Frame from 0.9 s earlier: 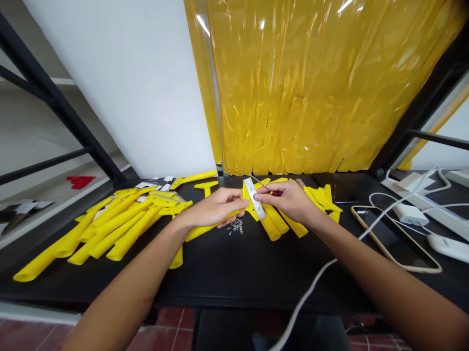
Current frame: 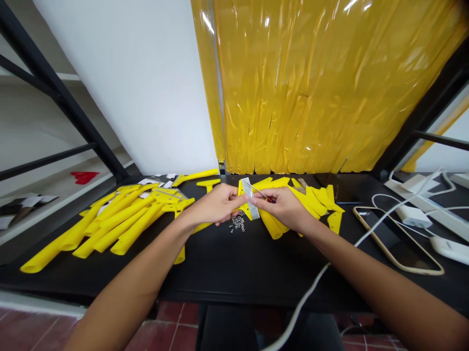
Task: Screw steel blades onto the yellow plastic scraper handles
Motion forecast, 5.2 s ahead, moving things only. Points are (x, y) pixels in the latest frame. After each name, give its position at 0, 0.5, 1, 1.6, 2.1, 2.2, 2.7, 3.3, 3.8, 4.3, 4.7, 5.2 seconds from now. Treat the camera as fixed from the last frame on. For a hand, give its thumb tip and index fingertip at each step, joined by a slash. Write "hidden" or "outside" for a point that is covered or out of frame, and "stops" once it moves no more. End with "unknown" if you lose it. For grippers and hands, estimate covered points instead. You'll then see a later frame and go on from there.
yellow plastic scraper handle: (220, 214) (202, 207) (200, 208) (198, 205) (201, 206) (201, 205) (211, 211) (217, 219) (217, 220) (217, 221) (218, 219) (218, 222)
small thin screwdriver: (260, 193) (254, 201) (239, 211) (248, 216) (273, 194) (278, 190) (304, 167) (264, 184) (267, 180) (260, 185) (260, 185) (256, 185)
steel blade: (251, 198) (232, 181) (229, 184) (227, 182) (229, 184) (229, 184) (242, 192) (249, 197) (249, 198) (248, 199) (247, 198) (256, 201)
yellow plastic clamp plate: hidden hidden hidden hidden hidden hidden (299, 179) (255, 194) (258, 196) (254, 199) (253, 198) (250, 202)
left hand: (251, 198)/(241, 209) (236, 183)/(222, 196) (234, 186)/(221, 197) (230, 185)/(219, 196) (231, 187)/(219, 195) (231, 186)/(219, 195) (244, 192)/(233, 204) (252, 198)/(244, 208) (251, 197)/(244, 209) (252, 197)/(245, 210) (247, 195)/(245, 208) (256, 206)/(247, 213)
right hand: (252, 202)/(252, 207) (249, 204)/(247, 204) (245, 213)/(244, 215) (247, 220)/(246, 222) unknown

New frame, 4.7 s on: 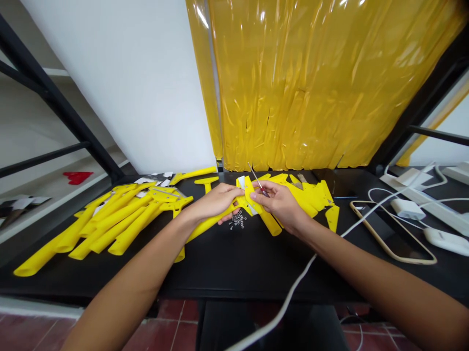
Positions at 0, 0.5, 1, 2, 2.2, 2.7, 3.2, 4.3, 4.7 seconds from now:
yellow plastic scraper handle: (217, 216) (217, 220) (211, 212) (209, 213) (217, 220) (221, 219) (222, 217) (226, 205) (225, 203)
small thin screwdriver: (259, 181) (254, 182) (264, 182) (255, 183) (256, 184) (254, 182) (261, 180) (264, 179) (267, 175)
steel blade: (245, 195) (255, 198) (246, 189) (243, 188) hidden hidden hidden (261, 197) (261, 198)
yellow plastic clamp plate: (251, 195) (249, 199) (241, 191) (238, 189) (248, 196) (249, 196) (249, 197) (255, 198) (256, 198)
left hand: (246, 193)/(243, 205) (255, 203)/(246, 210) (245, 196)/(236, 200) (241, 194)/(234, 199) (252, 202)/(244, 210) (251, 202)/(245, 209) (252, 203)/(246, 209) (251, 199)/(253, 179) (243, 202)/(254, 189)
right hand: (249, 198)/(251, 186) (247, 202)/(250, 197) (253, 187)/(255, 194) (246, 199)/(245, 200) (248, 191)/(247, 190) (250, 192)/(251, 194) (247, 194)/(250, 193) (251, 187)/(260, 196) (254, 186)/(260, 195)

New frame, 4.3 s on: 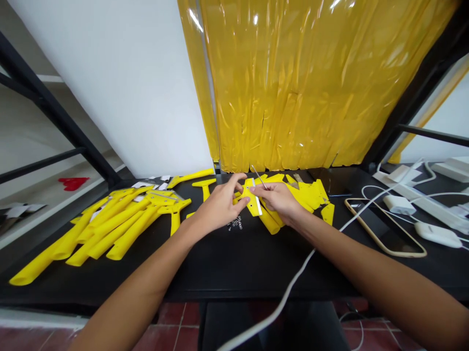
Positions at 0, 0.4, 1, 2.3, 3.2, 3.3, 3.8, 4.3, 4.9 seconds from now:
yellow plastic scraper handle: (224, 206) (222, 204) hidden (218, 216) (217, 214) (213, 209) (210, 208) (210, 203) (211, 202)
small thin screwdriver: (260, 179) (263, 176) (233, 213) (253, 180) (255, 164) (246, 168) (245, 181) stops
steel blade: (257, 197) (258, 198) hidden (234, 173) (232, 173) (225, 169) stops
yellow plastic clamp plate: (252, 198) (252, 198) hidden (232, 180) (230, 180) (223, 175) (220, 173) (221, 173) (224, 173)
left hand: (248, 199)/(249, 180) (241, 203)/(250, 190) unknown
right hand: (247, 188)/(256, 196) (250, 186)/(257, 195) (238, 212)/(235, 215) (249, 187)/(246, 186) (255, 179)/(252, 171) (258, 180)/(249, 172) (256, 189)/(244, 183) (257, 183)/(256, 183) (257, 184)/(257, 188)

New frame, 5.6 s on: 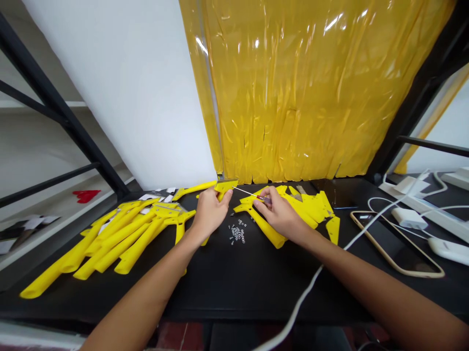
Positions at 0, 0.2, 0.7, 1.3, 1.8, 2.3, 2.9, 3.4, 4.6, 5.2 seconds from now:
yellow plastic scraper handle: (214, 214) (214, 213) (216, 213) (217, 215) (216, 220) (211, 208) (204, 210) stops
small thin screwdriver: (251, 194) (251, 194) (256, 194) (251, 195) (250, 197) (249, 196) (231, 233) (228, 229) (244, 220) (243, 221)
steel blade: (228, 179) (229, 179) (229, 178) (230, 180) (232, 184) (225, 176) (215, 177) (219, 178) (227, 180) (230, 183)
yellow plastic clamp plate: (226, 186) (227, 185) (228, 184) (228, 186) (230, 190) (223, 181) (213, 183) (218, 184) (224, 185) (227, 188)
left hand: (232, 191)/(225, 206) (232, 191)/(226, 205) (233, 192)/(229, 204) (235, 192)/(230, 209) (237, 196)/(231, 207) (230, 189)/(228, 199) (223, 185)/(218, 189) (222, 188)/(221, 191) (227, 189)/(216, 187) (229, 193)/(226, 189)
right hand: (258, 199)/(260, 200) (261, 196)/(260, 202) (260, 197)/(262, 200) (258, 200)/(261, 203) (259, 202)/(260, 207) (258, 199)/(259, 209) (238, 226)/(238, 230) (235, 226)/(235, 228) (256, 219)/(256, 221) (253, 220)/(253, 223)

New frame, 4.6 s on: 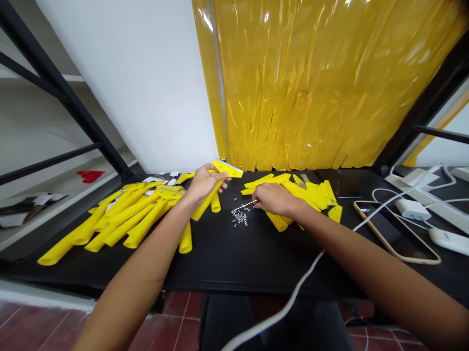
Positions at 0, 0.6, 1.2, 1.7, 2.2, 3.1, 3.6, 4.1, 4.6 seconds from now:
yellow plastic scraper handle: (210, 195) (210, 195) (216, 198) (225, 187) (224, 187) (223, 188) (215, 178) (218, 198) (231, 208)
small thin screwdriver: (246, 205) (245, 206) (257, 181) (263, 183) (253, 190) (278, 167) (231, 211) (248, 191) (259, 177)
steel blade: (230, 165) (233, 168) (242, 173) (262, 182) (263, 181) (260, 174) (251, 172) (243, 169) (252, 172)
yellow plastic clamp plate: (228, 170) (231, 173) (240, 179) (257, 181) (257, 183) (254, 176) (230, 168) (240, 174) (249, 179)
left hand: (230, 174)/(219, 172) (233, 178)/(229, 174) (242, 180)/(238, 181) (242, 188)/(259, 181) (251, 190)/(255, 189) (239, 185)/(254, 181) (229, 173)/(231, 166) (240, 180)/(234, 176) (255, 189)/(251, 186)
right hand: (258, 205)/(258, 207) (255, 205)/(254, 208) (254, 185)/(255, 186) (259, 186)/(260, 188) (257, 194)/(258, 195) (264, 174)/(259, 185) (239, 212)/(238, 213) (245, 196)/(241, 196) (253, 182)/(251, 181)

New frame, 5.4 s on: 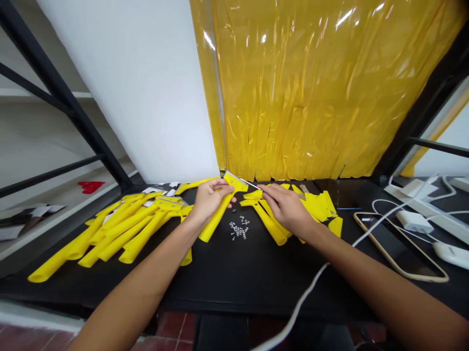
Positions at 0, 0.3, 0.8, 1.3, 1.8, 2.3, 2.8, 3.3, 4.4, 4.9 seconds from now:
yellow plastic scraper handle: (218, 213) (220, 213) (220, 213) (220, 211) (219, 211) (219, 211) (219, 211) (220, 209) (224, 192) (220, 187)
small thin screwdriver: (252, 185) (255, 192) (254, 193) (255, 196) (256, 194) (256, 193) (256, 194) (256, 192) (254, 193) (251, 192)
left hand: (237, 188)/(231, 187) (239, 190)/(233, 189) (238, 191)/(234, 189) (238, 190)/(233, 188) (238, 189)/(233, 187) (237, 189)/(232, 187) (239, 190)/(234, 188) (239, 189)/(235, 187) (238, 189)/(238, 183) (232, 184)/(236, 176)
right hand: (264, 195)/(253, 188) (263, 199)/(251, 191) (263, 197)/(254, 189) (260, 195)/(260, 202) (259, 195)/(261, 201) (260, 198)/(261, 198) (263, 194)/(263, 201) (261, 196)/(262, 198) (259, 198)/(262, 209) (260, 196)/(265, 209)

